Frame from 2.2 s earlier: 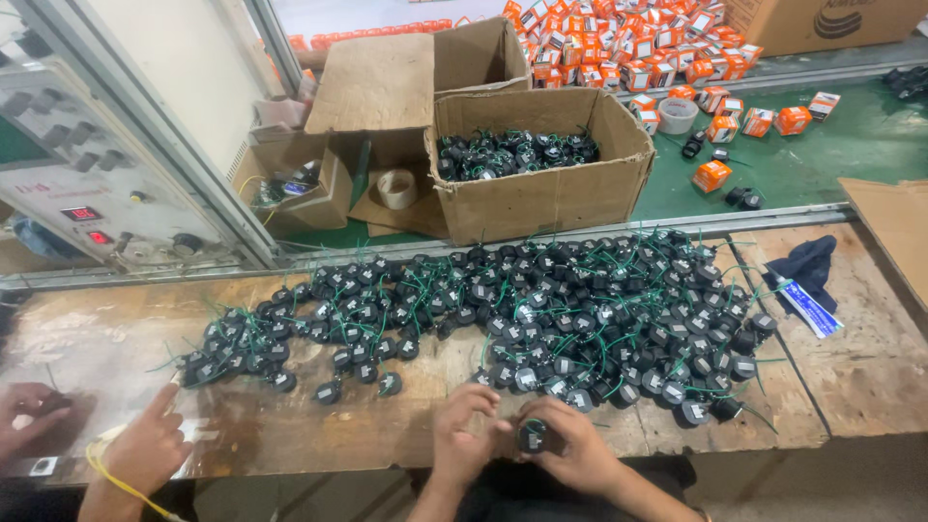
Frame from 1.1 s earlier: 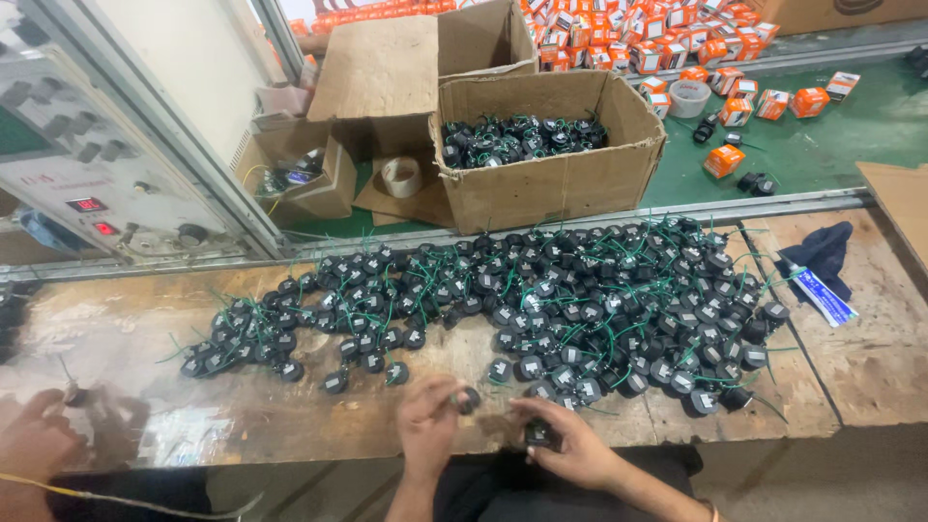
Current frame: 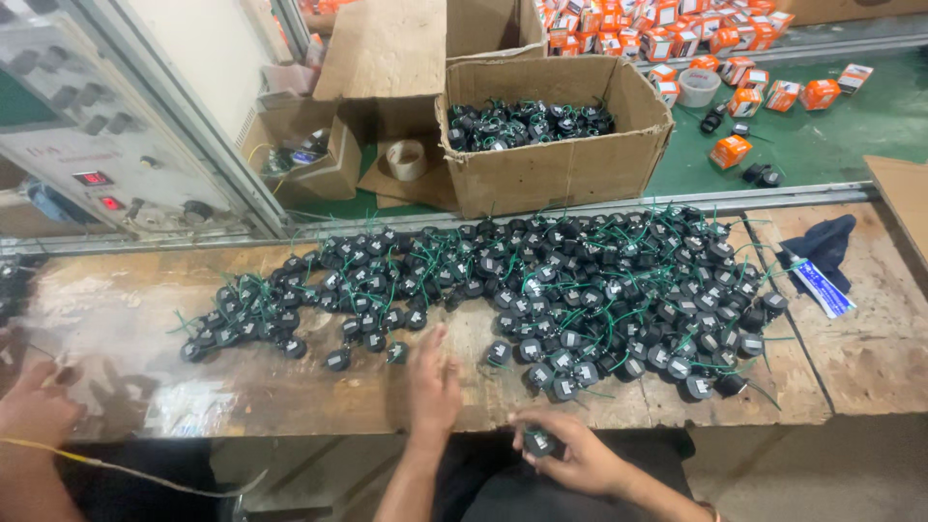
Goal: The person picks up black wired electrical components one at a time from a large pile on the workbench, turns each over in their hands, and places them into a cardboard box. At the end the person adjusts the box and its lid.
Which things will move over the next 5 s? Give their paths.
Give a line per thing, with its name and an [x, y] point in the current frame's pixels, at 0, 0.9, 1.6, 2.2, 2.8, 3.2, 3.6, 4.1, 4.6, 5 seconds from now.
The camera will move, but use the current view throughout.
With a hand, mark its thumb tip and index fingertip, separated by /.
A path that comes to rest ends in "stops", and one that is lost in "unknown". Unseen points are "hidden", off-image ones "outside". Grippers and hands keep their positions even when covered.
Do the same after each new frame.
black component with green wire: [539, 441] [541, 417] [541, 445] [573, 127] hidden hidden hidden hidden hidden hidden
black component with green wire: [396, 352] [396, 352] [396, 352] [396, 352] [397, 371] [531, 401] [533, 393] [582, 234] hidden hidden
black component with green wire: [374, 341] [374, 341] [374, 341] [374, 341] [374, 341] [374, 341] [374, 341] [374, 341] [396, 367] [558, 405]
left hand: [454, 354]/[443, 327] [529, 404]/[539, 396] [537, 434]/[530, 429] [410, 373]/[383, 352] [389, 381]/[383, 370] [515, 389]/[513, 379] [540, 402]/[523, 394] [387, 357]/[362, 343] [421, 384]/[421, 377] [549, 394]/[560, 385]
right hand: [531, 459]/[511, 425] [527, 433]/[520, 408] [531, 474]/[523, 436] [554, 149]/[562, 131] [577, 200]/[577, 188] [537, 450]/[516, 382] [540, 423]/[535, 390] [562, 270]/[568, 233] [550, 295]/[529, 253] [533, 431]/[524, 410]

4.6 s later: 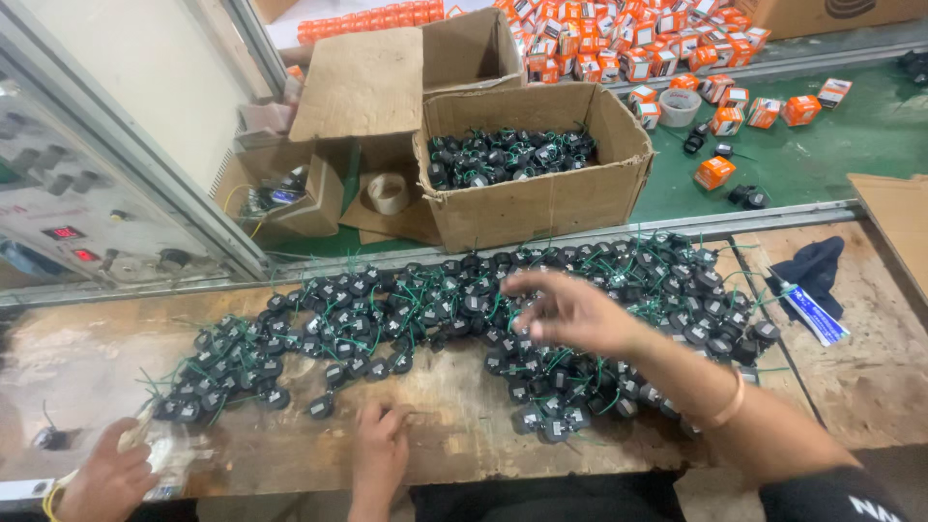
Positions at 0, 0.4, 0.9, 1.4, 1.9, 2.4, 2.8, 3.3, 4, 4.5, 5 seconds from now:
black component with green wire: [384, 412] [550, 451] [544, 472] [524, 489] [538, 462] [519, 440] [521, 396] hidden hidden hidden hidden
black component with green wire: [399, 362] [399, 362] [399, 362] [425, 389] [438, 387] [438, 387] [438, 387] [438, 387] [432, 395] [513, 455] [523, 459]
left hand: [413, 420]/[413, 413] [542, 433]/[553, 425] [448, 414]/[444, 420] [407, 400]/[377, 375] [406, 394]/[366, 375] [489, 448]/[489, 440] [413, 432]/[411, 426] [411, 410]/[424, 389] [428, 385]/[429, 373] [505, 456]/[490, 442] [373, 392]/[346, 381]
right hand: [538, 332]/[516, 287] [529, 468]/[519, 445] [521, 489]/[525, 465] [513, 507]/[495, 487] [515, 486]/[506, 433] [513, 464]/[509, 430] [503, 427]/[502, 392] [500, 185]/[496, 162] [525, 467]/[517, 406] [513, 477]/[502, 442] [518, 480]/[508, 442]

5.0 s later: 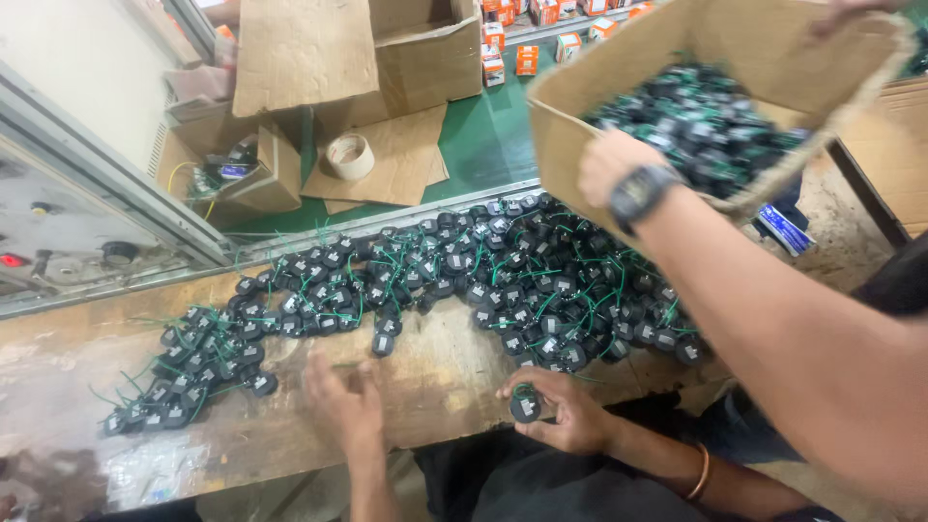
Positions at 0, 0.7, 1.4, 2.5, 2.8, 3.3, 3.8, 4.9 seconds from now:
black component with green wire: [526, 405] [630, 393] [618, 389] [501, 268] [441, 72] [446, 26] outside [484, 120]
black component with green wire: [383, 344] [373, 369] [405, 397] [400, 381] [403, 376] [414, 370] [412, 371] hidden
empty cardboard box: [406, 51] [406, 51] [406, 51] [406, 51] [406, 51] [403, 49] [467, 54] [423, 119]
flat cardboard lid sheet: [304, 43] [304, 43] [304, 43] [304, 43] [304, 43] [304, 43] [345, 55] [337, 130]
left hand: [363, 366]/[333, 359] [382, 364]/[371, 348] [403, 388]/[411, 381] [424, 372]/[417, 368] [424, 366]/[416, 360] [435, 363]/[428, 361] [434, 360]/[428, 361] [361, 245]/[350, 191]
right hand: [519, 427]/[506, 394] [606, 387]/[603, 386] [595, 384]/[599, 364] [502, 299]/[486, 259] [422, 103]/[419, 61] [448, 73]/[447, 47] [533, 30]/[533, 11] [487, 165]/[483, 150]

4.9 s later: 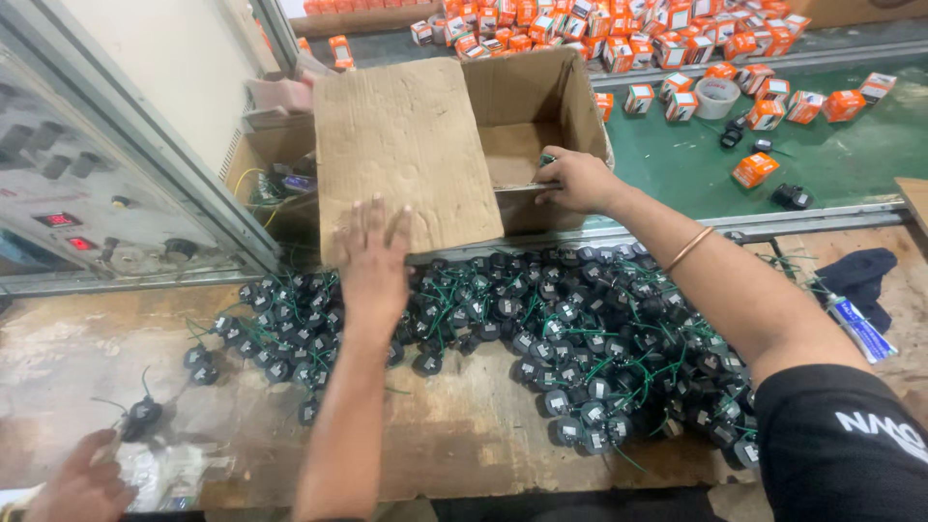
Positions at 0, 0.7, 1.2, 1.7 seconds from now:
flat cardboard lid sheet: [403, 157] [295, 34] [326, 52] [314, 103]
left hand: [405, 268]/[404, 215] [290, 56]/[243, 50] [325, 96]/[286, 68] [382, 273]/[367, 260]

